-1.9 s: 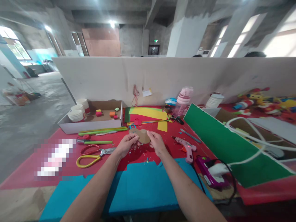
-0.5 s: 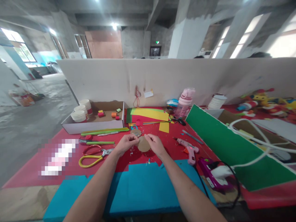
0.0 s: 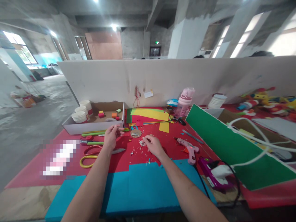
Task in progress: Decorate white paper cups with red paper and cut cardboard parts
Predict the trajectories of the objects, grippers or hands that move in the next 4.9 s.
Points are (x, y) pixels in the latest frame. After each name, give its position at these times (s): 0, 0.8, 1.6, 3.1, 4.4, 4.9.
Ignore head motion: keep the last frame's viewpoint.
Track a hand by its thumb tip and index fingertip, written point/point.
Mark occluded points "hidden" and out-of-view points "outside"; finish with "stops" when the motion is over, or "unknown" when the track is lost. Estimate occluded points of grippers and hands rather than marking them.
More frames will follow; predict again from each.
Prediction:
round brown cardboard disc: (146, 142) (148, 138) (146, 136) (141, 141) (144, 143) (141, 143)
left hand: (119, 125)/(120, 126) (135, 131)/(137, 131) (137, 131)/(139, 130) (141, 135)/(138, 140) (142, 133)/(141, 142) (141, 133)/(137, 140)
right hand: (143, 137)/(144, 143) (146, 134)/(145, 140) (147, 133)/(145, 132) (143, 136)/(142, 138) (146, 134)/(148, 142) (142, 137)/(143, 141)

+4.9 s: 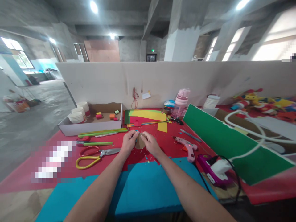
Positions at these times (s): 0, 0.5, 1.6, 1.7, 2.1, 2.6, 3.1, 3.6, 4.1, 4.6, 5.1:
round brown cardboard disc: (140, 141) (143, 142) (142, 139) (142, 139) (144, 138) (143, 138) (142, 140) (143, 139) (141, 134) (140, 136) (138, 137)
left hand: (139, 132)/(135, 139) (141, 132)/(140, 140) (138, 135)/(139, 137) (137, 135)/(139, 137) (136, 135)/(138, 137) (138, 132)/(140, 132) (141, 136)/(142, 138) (135, 134)/(138, 135) (138, 131)/(136, 134) (140, 132)/(140, 134) (140, 132)/(139, 133)
right hand: (141, 135)/(141, 139) (144, 132)/(146, 141) (142, 136)/(141, 138) (142, 136)/(141, 138) (145, 134)/(144, 136) (144, 134)/(143, 136) (145, 138)/(141, 138) (144, 136)/(142, 137) (144, 132)/(144, 134) (143, 133)/(144, 137) (141, 135)/(146, 140)

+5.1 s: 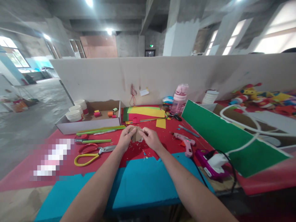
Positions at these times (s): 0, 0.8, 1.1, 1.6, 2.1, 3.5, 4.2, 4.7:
round brown cardboard disc: (136, 134) (139, 134) (140, 134) (137, 130) (134, 131) (132, 130) (134, 133) (128, 129)
left hand: (137, 129)/(137, 130) (140, 130)/(138, 129) (143, 131)/(140, 130) (140, 129)/(140, 130) (137, 128)/(137, 136) (137, 127)/(137, 131) (137, 128)/(135, 136) (129, 124)/(130, 130)
right hand: (139, 131)/(144, 137) (142, 128)/(145, 134) (146, 127)/(147, 134) (143, 127)/(144, 134) (137, 131)/(138, 141) (137, 131)/(139, 138) (139, 134)/(140, 139) (138, 133)/(134, 136)

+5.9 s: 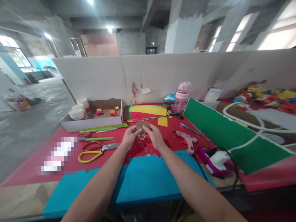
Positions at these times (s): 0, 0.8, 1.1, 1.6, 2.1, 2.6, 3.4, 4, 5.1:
round brown cardboard disc: (142, 127) (143, 133) (142, 133) (143, 133) (143, 132) (144, 131) (144, 131) (144, 131) (143, 134)
left hand: (142, 129)/(142, 128) (139, 128)/(138, 129) (137, 126)/(137, 127) (139, 131)/(140, 131) (137, 130)/(139, 130) (139, 127)/(138, 128) (138, 128)/(138, 130) (138, 127)/(139, 127) (137, 131)/(139, 133)
right hand: (144, 125)/(142, 124) (142, 131)/(141, 131) (142, 130)/(141, 129) (143, 132)/(144, 133) (143, 131)/(143, 133) (144, 129)/(144, 130) (144, 129)/(143, 128) (143, 129)/(143, 128) (142, 132)/(142, 132)

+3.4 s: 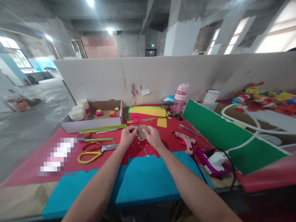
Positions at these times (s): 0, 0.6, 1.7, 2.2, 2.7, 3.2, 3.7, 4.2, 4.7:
left hand: (138, 129)/(138, 131) (138, 128)/(139, 127) (137, 132)/(138, 134) (134, 131)/(136, 132) (138, 130)/(139, 130) (135, 132)/(138, 133) (129, 129)/(131, 131) (134, 128)/(131, 133) (132, 130)/(132, 131)

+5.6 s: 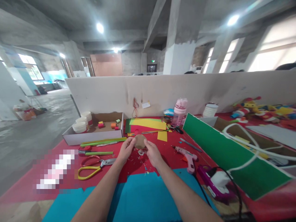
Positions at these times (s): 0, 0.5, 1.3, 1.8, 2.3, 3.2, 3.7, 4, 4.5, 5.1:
round brown cardboard disc: (140, 142) (135, 142) (138, 144) (137, 144) (139, 143) (142, 145) (143, 146) (142, 147) (142, 147) (142, 144)
left hand: (135, 139)/(136, 142) (137, 141)/(136, 138) (140, 142)/(140, 140) (138, 141)/(138, 141) (139, 143)/(139, 146) (139, 144)/(136, 148) (137, 142)/(137, 144) (138, 143)/(137, 145) (136, 142)/(135, 142) (139, 144)/(137, 147)
right hand: (143, 140)/(139, 142) (139, 144)/(141, 148) (147, 139)/(148, 147) (143, 139)/(141, 149) (143, 139)/(140, 144) (141, 142)/(139, 141) (143, 141)/(140, 141) stops

